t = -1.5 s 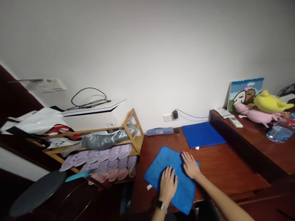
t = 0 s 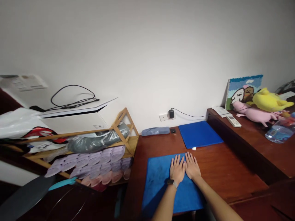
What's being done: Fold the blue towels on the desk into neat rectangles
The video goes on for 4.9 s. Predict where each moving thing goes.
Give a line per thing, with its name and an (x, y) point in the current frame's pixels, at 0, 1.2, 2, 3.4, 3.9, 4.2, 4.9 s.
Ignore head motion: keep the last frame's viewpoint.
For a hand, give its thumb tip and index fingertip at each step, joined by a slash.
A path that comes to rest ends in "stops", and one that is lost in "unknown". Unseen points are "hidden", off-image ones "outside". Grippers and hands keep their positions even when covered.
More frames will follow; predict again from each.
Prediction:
left hand: (183, 164)/(183, 156) (187, 167)/(184, 157) (156, 172)/(152, 163) (153, 189)/(149, 178) (176, 174)/(173, 162) (185, 163)/(182, 153) (156, 163)/(151, 156)
right hand: (185, 162)/(185, 154) (184, 160)/(184, 152) (188, 174)/(189, 163) (191, 190)/(191, 177) (184, 159)/(185, 151) stops

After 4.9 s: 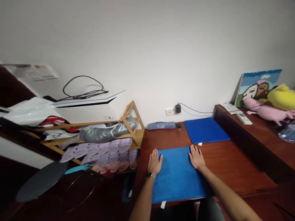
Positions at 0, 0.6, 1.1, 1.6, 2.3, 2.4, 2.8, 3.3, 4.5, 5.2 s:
bright blue folded towel: (178, 173) (175, 173) (178, 174) (177, 174) (177, 175) (178, 175) (177, 175) (177, 177) (184, 194) outside
left hand: (162, 156)/(157, 149) (191, 161)/(187, 151) (160, 167)/(154, 159) (162, 166)/(157, 158) (161, 176)/(156, 166) (159, 177)/(153, 167) (159, 176)/(154, 166) (194, 191)/(190, 176) (146, 210)/(154, 200) (175, 199)/(170, 191)
right hand: (189, 153)/(190, 146) (190, 161)/(190, 152) (190, 160)/(192, 152) (193, 171)/(195, 161) (193, 170)/(194, 160) (194, 171)/(195, 161) (196, 184)/(197, 171) (197, 185)/(196, 172) (219, 200)/(209, 193) outside/(277, 184)

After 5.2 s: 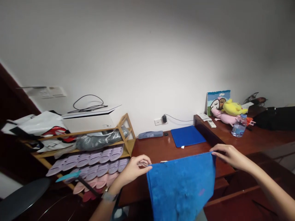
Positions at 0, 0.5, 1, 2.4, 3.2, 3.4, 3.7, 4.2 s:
bright blue folded towel: (182, 185) (186, 118) (187, 133) (189, 137) stops
gray-blue towel with white lettering: (151, 134) (151, 134) (151, 134) hidden (164, 156) (165, 163) (158, 170) (153, 151)
left hand: (152, 166)/(150, 165) (169, 120)/(169, 120) (178, 144)/(180, 145) (142, 167)/(145, 161) (151, 156)/(151, 150) (157, 150)/(158, 145) (153, 148)/(151, 145) (101, 141)/(97, 138)
right hand: (212, 152)/(210, 153) (201, 112)/(200, 111) (205, 140)/(201, 139) unknown

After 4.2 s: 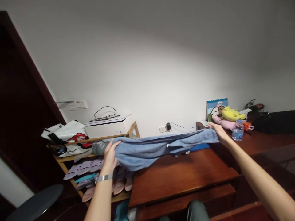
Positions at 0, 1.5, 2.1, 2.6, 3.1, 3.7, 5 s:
gray-blue towel with white lettering: (161, 148) (165, 155) (167, 174) (162, 177) (157, 205) (175, 175) (177, 176)
left hand: (121, 140)/(118, 138) (117, 162)/(114, 167) (157, 186)/(157, 185) (182, 196)/(185, 200) (138, 213)/(141, 200) (120, 164)/(119, 163) (143, 161)/(144, 161)
right hand: (208, 125)/(210, 130) (217, 153)/(218, 154) (198, 185)/(197, 187) (184, 181)/(180, 183) (169, 210)/(172, 209) (222, 163)/(225, 165) (201, 149)/(202, 150)

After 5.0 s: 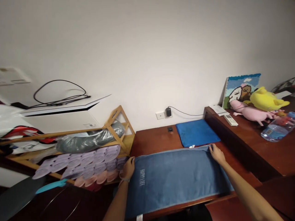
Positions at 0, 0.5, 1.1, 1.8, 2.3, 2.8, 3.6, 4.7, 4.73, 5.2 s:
left hand: (134, 158)/(136, 157) (134, 156)/(134, 153) (138, 178)/(138, 171) (142, 164)/(142, 157) (139, 163)/(139, 158) (142, 166)/(143, 159) (141, 162)/(142, 156) (151, 166)/(152, 158) (154, 167)/(155, 159) (137, 175)/(138, 168)
right hand: (210, 146)/(210, 146) (212, 145)/(212, 142) (210, 163)/(209, 157) (204, 152)/(204, 146) (204, 150)/(207, 145) (173, 159)/(170, 152) (198, 150)/(197, 144) (195, 157)/(193, 149) (192, 159)/(191, 151) (213, 158)/(211, 152)

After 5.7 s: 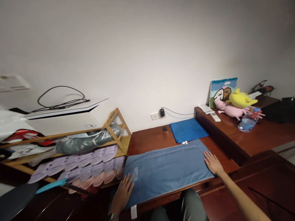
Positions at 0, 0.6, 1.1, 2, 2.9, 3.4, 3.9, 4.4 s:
left hand: (133, 184)/(134, 175) (128, 191)/(131, 181) (135, 193)/(138, 181) (134, 163)/(133, 159) (136, 162)/(136, 156) (149, 160)/(150, 154) (148, 160)/(149, 153) (135, 164)/(133, 158)
right hand: (204, 159)/(203, 153) (206, 165)/(205, 158) (198, 166)/(196, 158) (198, 146)/(198, 141) (196, 146)/(197, 141) (185, 150)/(185, 145) (189, 149)/(188, 143) (197, 148)/(197, 143)

